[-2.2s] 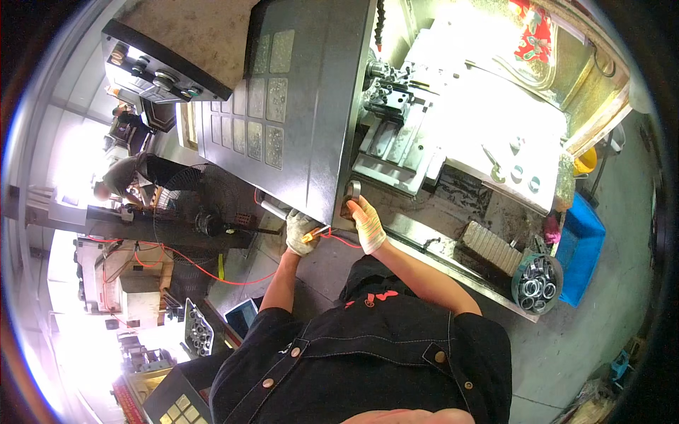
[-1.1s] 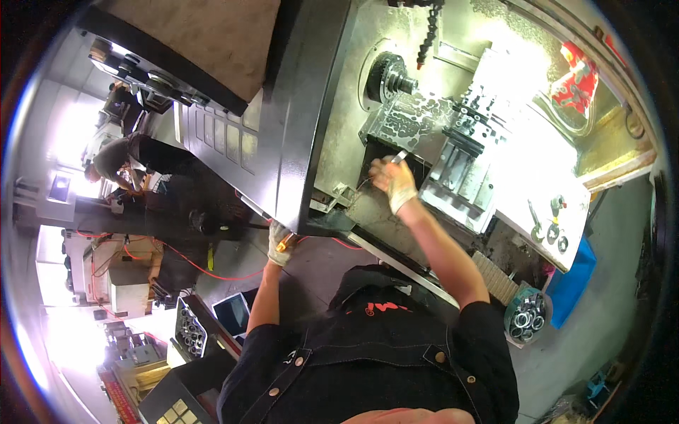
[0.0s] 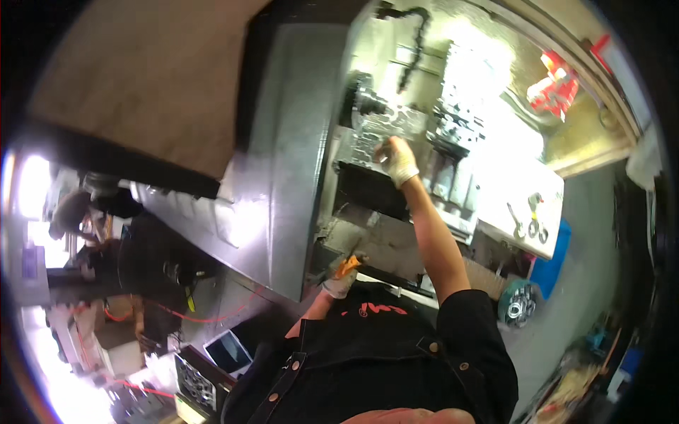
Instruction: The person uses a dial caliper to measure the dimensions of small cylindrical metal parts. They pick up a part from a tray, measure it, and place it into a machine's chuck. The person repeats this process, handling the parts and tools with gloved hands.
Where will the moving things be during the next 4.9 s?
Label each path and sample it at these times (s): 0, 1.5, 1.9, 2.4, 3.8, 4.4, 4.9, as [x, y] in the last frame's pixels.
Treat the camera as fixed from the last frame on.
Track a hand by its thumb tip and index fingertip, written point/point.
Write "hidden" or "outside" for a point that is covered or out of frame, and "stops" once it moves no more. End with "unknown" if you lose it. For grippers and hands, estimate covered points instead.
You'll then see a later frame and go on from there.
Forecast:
orange-handled screwdriver: [349, 265] [356, 204] [365, 202] [339, 284] [184, 190] [217, 161] [245, 275]
small metal ring: [382, 155] [399, 153] [392, 141] [392, 108] [391, 101] hidden hidden
gray sliding lathe door with window: [271, 196] [271, 196] [271, 196] [271, 196] [271, 196] [256, 264] [226, 358]
left hand: [354, 272]/[359, 258] [360, 223]/[354, 212] [363, 224]/[360, 217] [350, 287]/[349, 275] [188, 211]/[180, 188] [234, 188]/[219, 175] [262, 287]/[251, 267]
right hand: [388, 142]/[382, 145] [406, 137]/[398, 138] [402, 132]/[396, 130] [380, 113]/[388, 98] [379, 109]/[395, 91] [317, 289]/[310, 258] [361, 291]/[358, 270]

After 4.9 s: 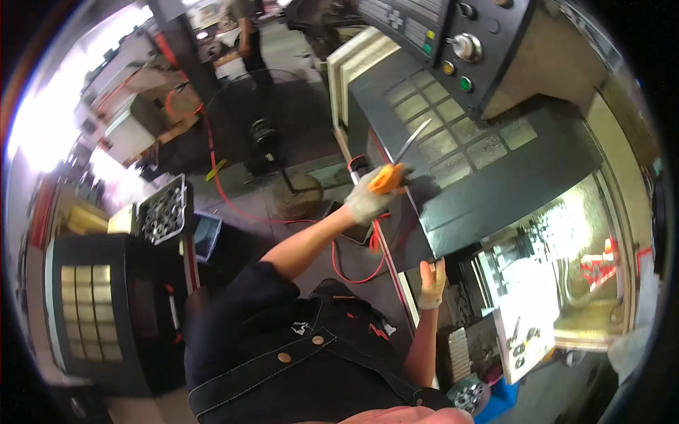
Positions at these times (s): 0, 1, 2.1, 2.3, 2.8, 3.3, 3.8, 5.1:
orange-handled screwdriver: [395, 167] [351, 339] [268, 319] [265, 320] [226, 297] [204, 271] [201, 288] [157, 275]
small metal ring: hidden hidden hidden hidden [173, 225] [168, 211] [137, 232] [166, 243]
gray sliding lathe door with window: [467, 154] [373, 320] stops
dark sliding lathe door with window: [111, 315] [111, 315] [111, 315] [111, 315] [111, 315] [111, 315] [91, 288] [86, 338]
left hand: [394, 185]/[404, 168] [341, 323]/[355, 331] [279, 314]/[275, 321] [275, 313]/[268, 319] [237, 291]/[228, 297] [214, 264]/[205, 272] [211, 287]/[197, 291] [166, 280]/[166, 283]
right hand: [424, 263]/[431, 251] [405, 382]/[409, 370] [214, 305]/[222, 300] [193, 256]/[202, 255] [175, 229]/[176, 225] [165, 215]/[166, 219] [136, 236]/[135, 243] [161, 237]/[164, 241]

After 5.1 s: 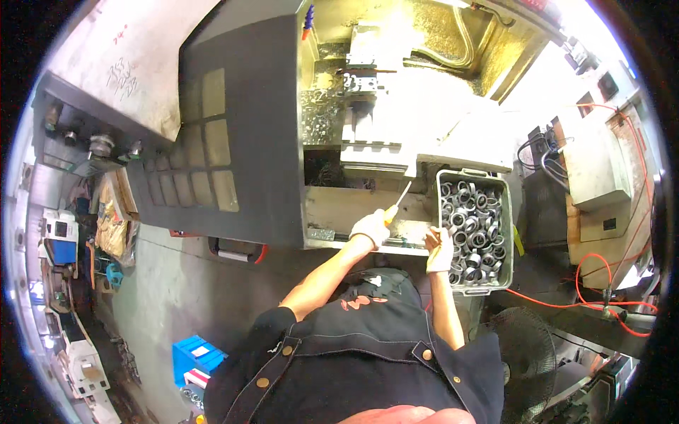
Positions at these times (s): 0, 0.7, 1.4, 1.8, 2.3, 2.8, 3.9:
orange-handled screwdriver: [395, 208] [404, 202] [424, 165] [418, 172] [385, 209] [376, 216] [318, 213]
small metal ring: [434, 234] [439, 240] [440, 243] [444, 205] [446, 154] [469, 68] [461, 187]
left hand: [384, 226]/[382, 220] [396, 216]/[391, 214] [423, 176]/[424, 162] [414, 187]/[415, 175] [381, 229]/[376, 217] [373, 236]/[369, 224] [321, 231]/[313, 216]
right hand: [444, 229]/[440, 228] [449, 234]/[446, 234] [451, 237]/[445, 237] [443, 202]/[438, 204] [432, 153]/[443, 152] [457, 78]/[459, 77] [457, 202]/[459, 201]

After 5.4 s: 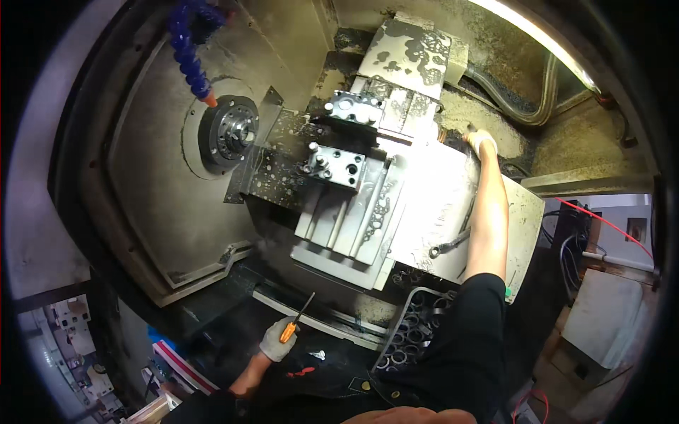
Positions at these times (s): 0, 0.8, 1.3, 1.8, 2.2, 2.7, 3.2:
orange-handled screwdriver: [294, 323] [298, 321] [307, 326] [454, 252] [478, 265] [433, 365] [406, 384]
small metal ring: [472, 130] [644, 305] outside outside outside outside [466, 372]
air blow gun with red hose: hidden hidden hidden [434, 280] [445, 293] [392, 354] [371, 376]
tangle of curly metal shavings: [467, 143] [583, 223] [532, 389] outside outside outside [456, 368]
left hand: [294, 335]/[294, 320] [298, 332]/[300, 316] [304, 337]/[307, 325] [464, 268]/[467, 258] [473, 289]/[478, 283] [407, 368]/[437, 365] [379, 389]/[405, 382]
right hand: [465, 141]/[471, 142] [638, 299]/[635, 298] outside outside outside outside [453, 373]/[468, 363]

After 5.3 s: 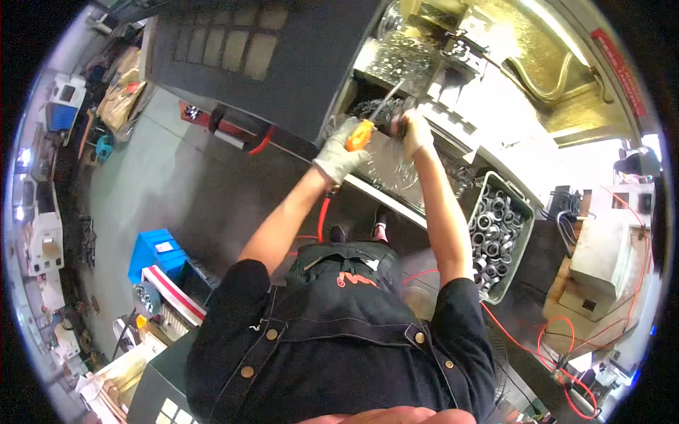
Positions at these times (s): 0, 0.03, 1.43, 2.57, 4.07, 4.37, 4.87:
orange-handled screwdriver: [367, 126] [365, 128] [370, 114] [363, 132] [395, 100] [375, 125] [354, 162]
small metal ring: [400, 125] [399, 115] hidden hidden [432, 176] [420, 193] [397, 81]
air blow gun with red hose: [339, 159] [338, 161] [351, 130] [352, 145] hidden hidden hidden
left hand: [367, 157]/[362, 125] [365, 157]/[357, 122] [364, 134]/[364, 117] [367, 151]/[368, 136] [390, 116]/[384, 117] [373, 138]/[366, 139] [352, 179]/[347, 164]
right hand: [405, 119]/[401, 121] [405, 104]/[400, 105] [481, 118]/[486, 118] [563, 117]/[564, 118] [422, 186]/[418, 184] [411, 199]/[417, 197] [385, 82]/[390, 88]

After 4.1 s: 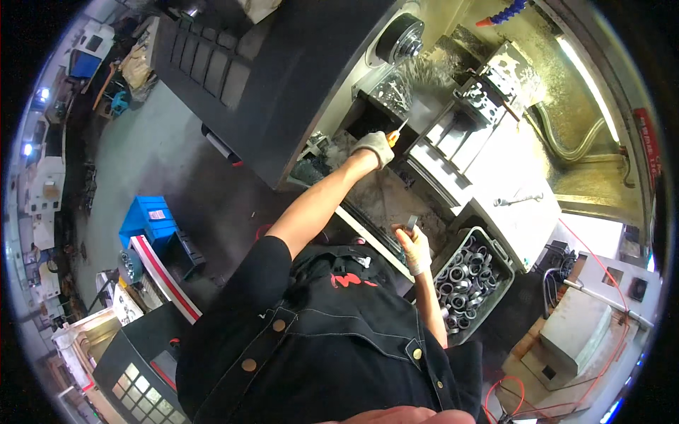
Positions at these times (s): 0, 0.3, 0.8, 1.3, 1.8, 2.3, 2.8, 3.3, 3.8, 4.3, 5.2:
orange-handled screwdriver: [397, 134] [370, 154] [337, 190] [333, 229] [324, 207] [328, 225] [340, 219] [345, 195] [334, 213] [337, 215] [351, 157]
small metal ring: [411, 224] [400, 231] [406, 113] [420, 77] [354, 208] [388, 136] [406, 235] [424, 225] [369, 162] [389, 185] [372, 186]
left hand: [387, 149]/[381, 148] [364, 168]/[358, 166] [330, 206]/[330, 190] [328, 243]/[329, 227] [320, 221]/[321, 205] [316, 239]/[320, 227] [330, 231]/[326, 228] [336, 208]/[331, 203] [327, 227]/[323, 218] [329, 229]/[326, 223] [342, 178]/[340, 169]
right hand: [397, 231]/[395, 227] [388, 236]/[396, 233] [392, 111]/[396, 118] [412, 81]/[417, 79] [350, 217]/[354, 206] [376, 146]/[387, 142] [400, 230]/[401, 237] [414, 222]/[421, 225] [365, 162]/[376, 161] [378, 186]/[385, 181] [385, 181]/[377, 181]

